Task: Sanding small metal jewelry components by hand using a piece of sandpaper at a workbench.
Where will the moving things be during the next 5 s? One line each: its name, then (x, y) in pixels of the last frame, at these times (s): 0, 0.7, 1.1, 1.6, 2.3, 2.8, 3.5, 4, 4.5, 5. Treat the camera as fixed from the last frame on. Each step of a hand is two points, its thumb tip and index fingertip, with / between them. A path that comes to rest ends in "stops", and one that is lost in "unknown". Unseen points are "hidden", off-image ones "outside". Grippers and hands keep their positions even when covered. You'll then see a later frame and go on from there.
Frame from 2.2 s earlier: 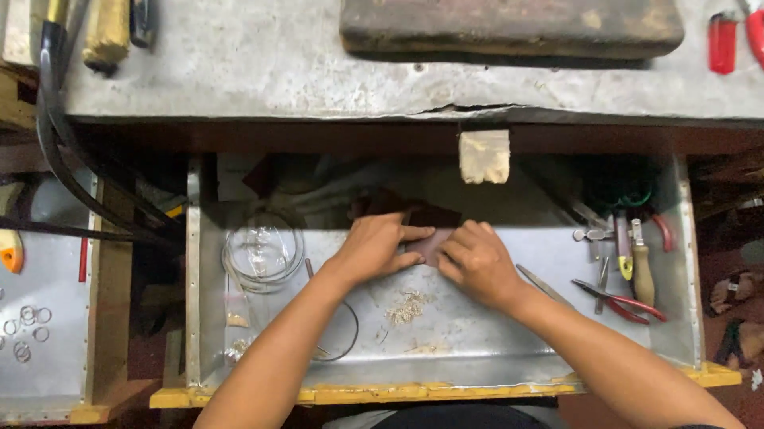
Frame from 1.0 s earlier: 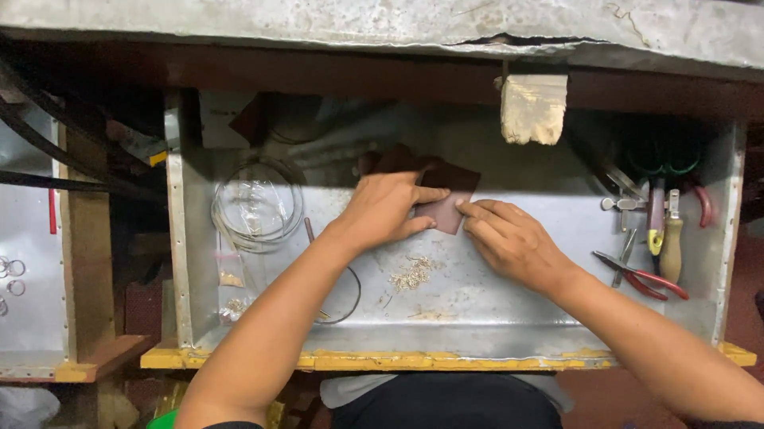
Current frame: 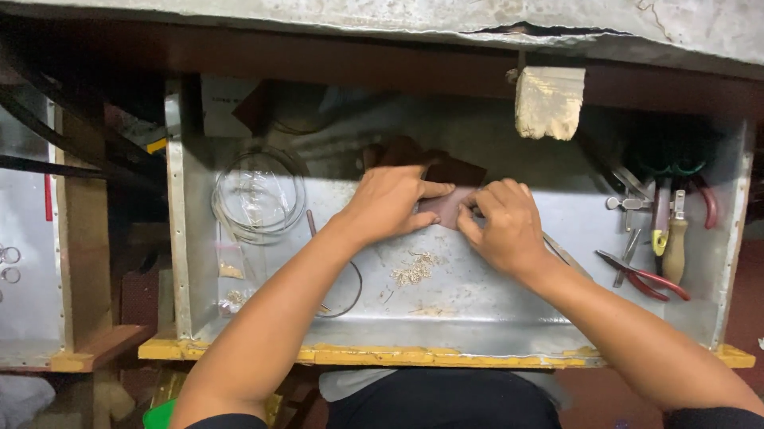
tiny metal jewelry component: hidden hidden hidden hidden hidden hidden hidden (451, 234) (451, 210) (451, 209)
right hand: (461, 204)/(472, 208) (453, 213)/(464, 213) (451, 214)/(461, 215) (475, 182)/(495, 194) (451, 203)/(462, 205) (445, 228)/(449, 232) (446, 233)/(457, 234) (452, 238)/(457, 235) (458, 207)/(461, 210) (462, 201)/(472, 203)

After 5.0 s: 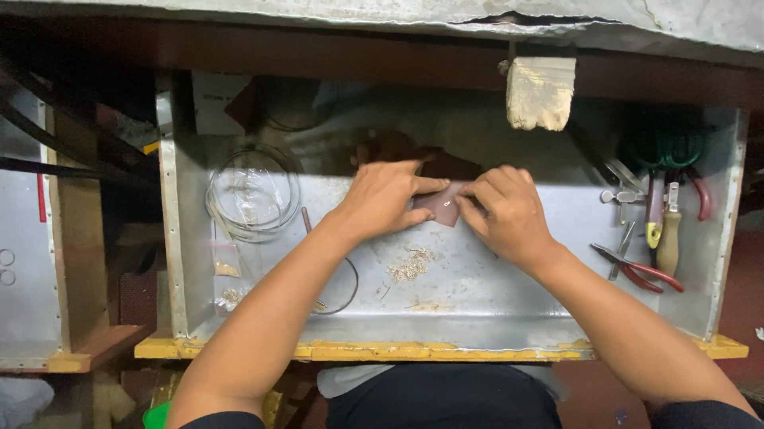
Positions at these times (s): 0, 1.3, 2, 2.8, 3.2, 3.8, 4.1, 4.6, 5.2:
left hand: (427, 214)/(440, 187) (428, 213)/(442, 187) (428, 214)/(441, 187) (428, 215)/(441, 187) (428, 218)/(441, 189) (427, 216)/(440, 188) (428, 218)/(439, 188) (428, 218)/(438, 188) (436, 212)/(452, 146)
right hand: (457, 196)/(468, 197) (443, 205)/(452, 205) (440, 215)/(452, 214) (450, 200)/(464, 200) (470, 180)/(488, 183) (445, 208)/(457, 211) (439, 223)/(447, 227) (445, 225)/(450, 222) (500, 183)/(513, 164)

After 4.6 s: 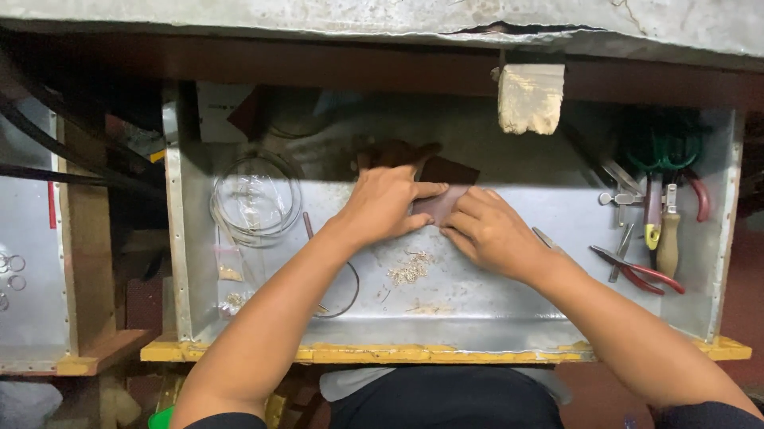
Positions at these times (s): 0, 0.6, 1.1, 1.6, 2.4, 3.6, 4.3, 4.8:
reddish-brown sandpaper piece: (445, 191) (454, 182) (476, 174) (473, 169) (435, 191) stops
left hand: (427, 222)/(436, 193) (435, 217)/(448, 152) (460, 197)/(468, 187) (457, 186)/(471, 172) (424, 179)/(404, 160) (427, 223)/(436, 182) stops
right hand: (444, 229)/(449, 227) (497, 187)/(509, 168) (502, 205)/(502, 142) (486, 207)/(531, 127) (514, 165)/(525, 158) (450, 215)/(454, 214) (450, 215)/(455, 215) (450, 219)/(454, 220)

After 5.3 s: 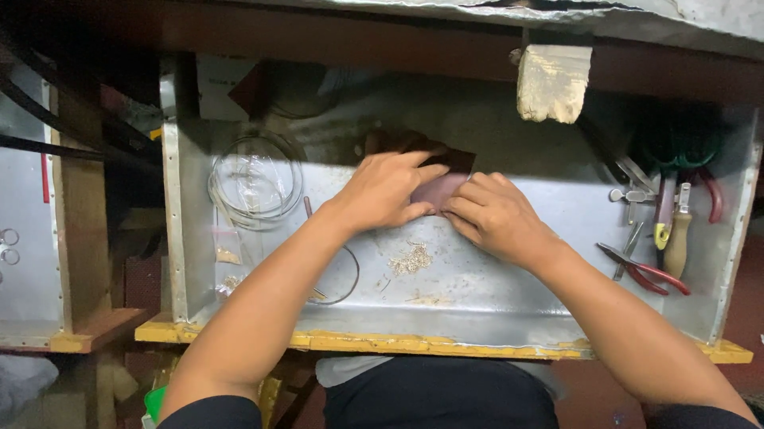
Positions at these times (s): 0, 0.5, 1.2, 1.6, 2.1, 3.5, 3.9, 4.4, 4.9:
right hand: (446, 210)/(453, 211) (442, 211)/(452, 216) (450, 204)/(459, 207) (456, 193)/(464, 200) (462, 198)/(470, 198) (450, 203)/(453, 200) (444, 198)/(455, 199) (443, 213)/(449, 213) (467, 175)/(474, 174)

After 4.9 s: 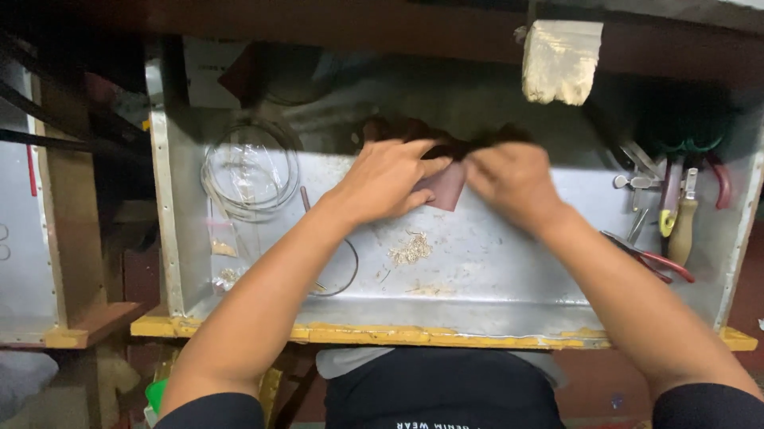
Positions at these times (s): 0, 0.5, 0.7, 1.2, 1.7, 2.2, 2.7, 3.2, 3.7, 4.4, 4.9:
tiny metal jewelry component: hidden hidden hidden hidden hidden hidden hidden hidden (477, 204) (453, 192) (456, 186)
right hand: (468, 164)/(475, 164) (459, 183)/(465, 176) (445, 207)/(447, 205) (455, 202)/(455, 200) (463, 206)/(468, 204) (477, 193)/(480, 189) (413, 238)/(420, 239) (511, 191)/(513, 189) (479, 202)/(484, 202) (460, 199)/(458, 196) (465, 199)/(465, 193)

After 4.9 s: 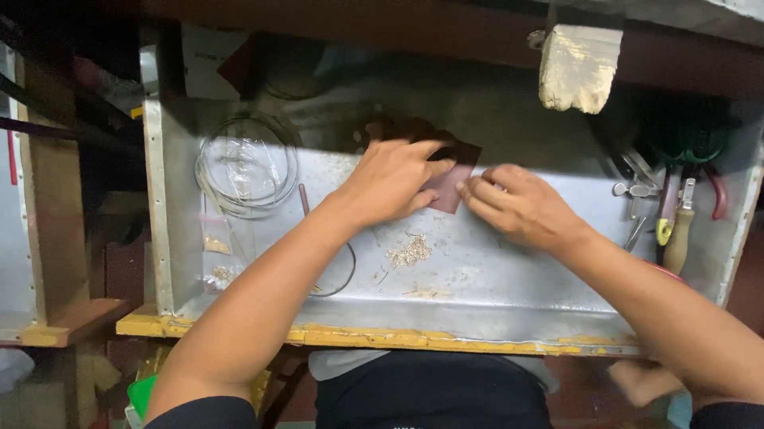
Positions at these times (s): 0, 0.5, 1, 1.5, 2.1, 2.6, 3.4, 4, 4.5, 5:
tiny metal jewelry component: (461, 186) (453, 197) (446, 208) hidden hidden hidden hidden hidden hidden hidden
tiny metal jewelry component: hidden hidden hidden hidden hidden hidden (428, 219) (448, 196) (445, 196) hidden
right hand: (470, 199)/(470, 193) (472, 201)/(469, 196) (453, 230)/(459, 225) (464, 208)/(466, 209) (449, 229)/(445, 221) (477, 176)/(483, 174) (428, 227)/(430, 220) (455, 201)/(455, 200) (450, 209)/(456, 209) (450, 214)/(452, 219)

